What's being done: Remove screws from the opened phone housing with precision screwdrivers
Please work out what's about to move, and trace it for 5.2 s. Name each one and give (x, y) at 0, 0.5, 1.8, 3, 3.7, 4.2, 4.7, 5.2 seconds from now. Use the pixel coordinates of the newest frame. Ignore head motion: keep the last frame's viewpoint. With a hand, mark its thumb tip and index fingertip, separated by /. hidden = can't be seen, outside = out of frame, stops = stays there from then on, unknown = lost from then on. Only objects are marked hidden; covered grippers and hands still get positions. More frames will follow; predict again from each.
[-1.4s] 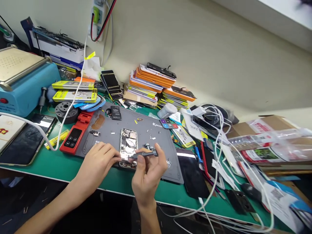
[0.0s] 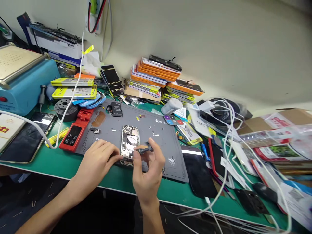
gray precision screwdriver: (142, 151) (145, 152) (150, 153) (140, 145) (135, 143) (142, 145) (142, 146) (139, 144)
left hand: (122, 155)/(118, 157) (122, 156)/(121, 157) (105, 135)/(113, 137) (118, 153)/(119, 151) (116, 154)/(119, 152) (120, 150)/(118, 150) stops
right hand: (136, 154)/(152, 140) (141, 156)/(157, 142) (146, 156)/(160, 143) (133, 151)/(151, 138) (135, 149)/(140, 130) (135, 152)/(153, 137) (139, 152)/(154, 137) (134, 150)/(148, 135)

